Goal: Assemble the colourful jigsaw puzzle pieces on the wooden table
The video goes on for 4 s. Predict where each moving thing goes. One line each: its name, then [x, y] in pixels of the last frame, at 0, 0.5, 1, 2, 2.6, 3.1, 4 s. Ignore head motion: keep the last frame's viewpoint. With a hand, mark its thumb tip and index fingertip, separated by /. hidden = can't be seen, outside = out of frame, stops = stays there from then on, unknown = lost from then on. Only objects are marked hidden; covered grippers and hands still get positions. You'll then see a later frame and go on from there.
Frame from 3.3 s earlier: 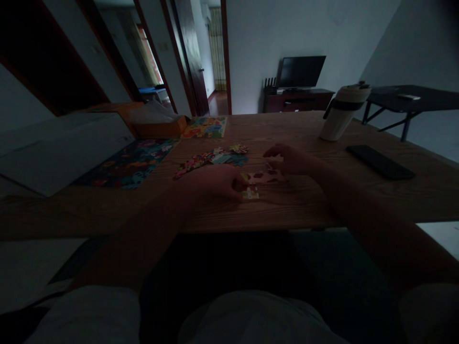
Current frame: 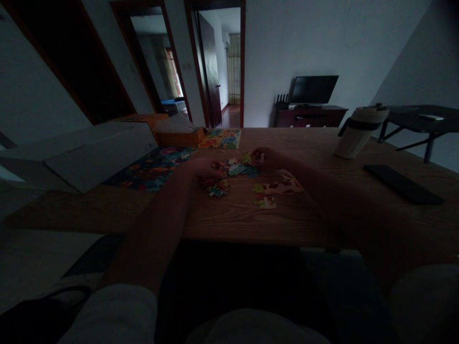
yellow-green patterned puzzle piece: [247, 158] [252, 163] [250, 163] hidden hidden [253, 157] [265, 156]
left hand: [225, 179]/[222, 175] [238, 173]/[233, 172] unknown
right hand: [254, 166]/[251, 157] [246, 171]/[242, 161] [237, 185]/[235, 177] [245, 179]/[240, 170] [248, 188]/[238, 182] [249, 164]/[248, 160] [266, 155]/[264, 147]

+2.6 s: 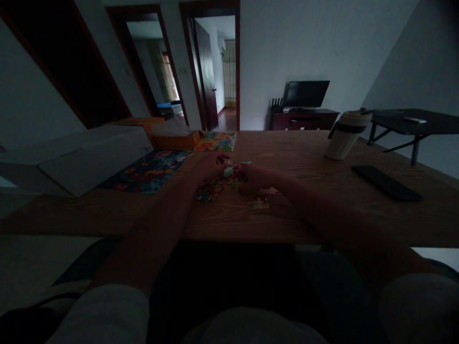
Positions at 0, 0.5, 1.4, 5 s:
yellow-green patterned puzzle piece: hidden [247, 160] [259, 158] [272, 168]
left hand: [227, 164]/[229, 159] [236, 179]/[239, 169] [218, 155]/[218, 152] [214, 164]/[213, 164]
right hand: [242, 189]/[233, 184] [243, 166]/[243, 162] [260, 157]/[258, 150] [270, 173]/[265, 165]

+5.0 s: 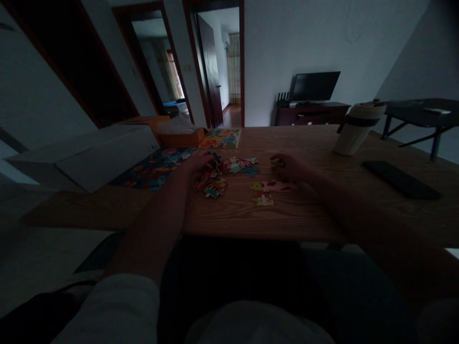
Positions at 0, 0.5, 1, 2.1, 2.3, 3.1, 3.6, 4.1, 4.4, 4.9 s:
brown and lime-green puzzle piece: hidden hidden hidden hidden [223, 186] [232, 188] [234, 185] [242, 178] [244, 171] [249, 171]
right hand: [275, 169]/[270, 161] [274, 169]/[270, 161] [275, 169]/[270, 162] [274, 169]/[270, 164] [274, 169]/[270, 164] [274, 170]/[270, 164] [274, 170]/[271, 165] [274, 170]/[270, 165] [274, 165]/[270, 160] [259, 169]/[258, 170]

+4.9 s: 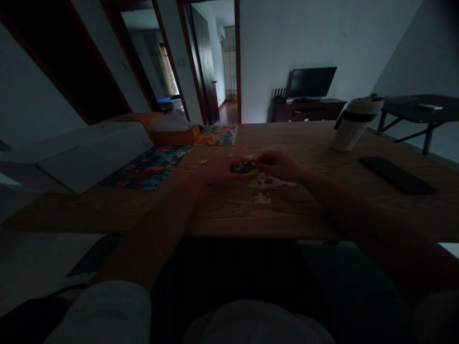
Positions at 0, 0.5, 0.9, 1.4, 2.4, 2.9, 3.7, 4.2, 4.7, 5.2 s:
brown and lime-green puzzle piece: [245, 169] [248, 170] [249, 170] [251, 169] [259, 168] [265, 172] [262, 172] [256, 171] [253, 164] [256, 165]
left hand: [246, 178]/[253, 159] [245, 162]/[247, 158] [247, 162]/[247, 161] [241, 158]/[243, 157] [257, 179]/[255, 175] [257, 179]/[255, 173] [255, 181]/[259, 164] [253, 170]/[253, 160] [251, 169]/[252, 157] [249, 168]/[249, 161]
right hand: [256, 167]/[255, 167] [252, 181]/[252, 185] [252, 176]/[255, 182] [254, 173]/[254, 178] [258, 175]/[258, 170] [265, 162]/[267, 164] [267, 165]/[269, 169] [258, 172]/[259, 175] [259, 167]/[259, 169] [261, 163]/[258, 163]

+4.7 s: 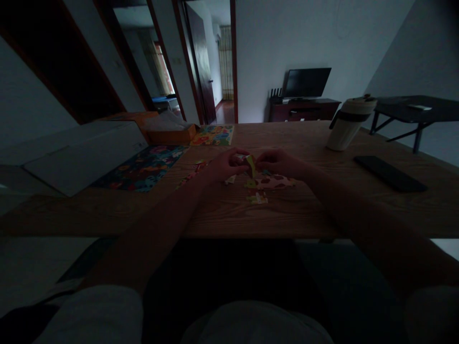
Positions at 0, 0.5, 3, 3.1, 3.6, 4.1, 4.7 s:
teal and pale green puzzle piece: hidden hidden [233, 168] [234, 167] [222, 152] [224, 162] [216, 165]
left hand: [248, 169]/[249, 157] [246, 168]/[246, 161] [235, 174]/[237, 159] [238, 175]/[238, 159] [225, 155]/[225, 149] [218, 159]/[224, 157] [209, 155]/[219, 151]
right hand: [256, 167]/[256, 169] [258, 163]/[255, 163] [272, 166]/[271, 165] [273, 166]/[271, 164] [272, 166]/[270, 164] [243, 179]/[238, 167] [251, 171]/[246, 160]

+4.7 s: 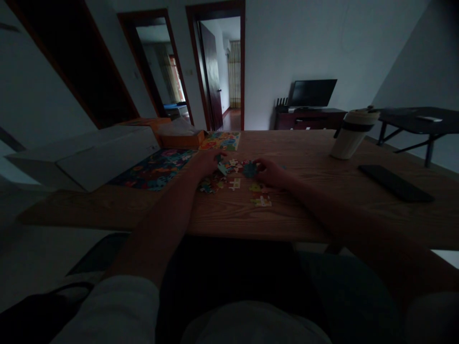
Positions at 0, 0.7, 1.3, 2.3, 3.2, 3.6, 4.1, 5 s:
pink puzzle piece with dark red spots: hidden hidden hidden [239, 163] [276, 162] [274, 165] [270, 175] [272, 180]
left hand: [216, 159]/[226, 156] [219, 157]/[223, 155] [223, 160]/[226, 158] [221, 162]/[227, 159] [252, 181]/[261, 179] [263, 181]/[264, 180] [258, 175]/[261, 169] [268, 181]/[273, 181]
right hand: [256, 176]/[251, 164] [245, 173]/[246, 171] [235, 173]/[238, 171] [238, 172]/[238, 167] [279, 160]/[277, 152] [276, 163]/[278, 161] [275, 167]/[273, 167] [278, 180]/[276, 179]

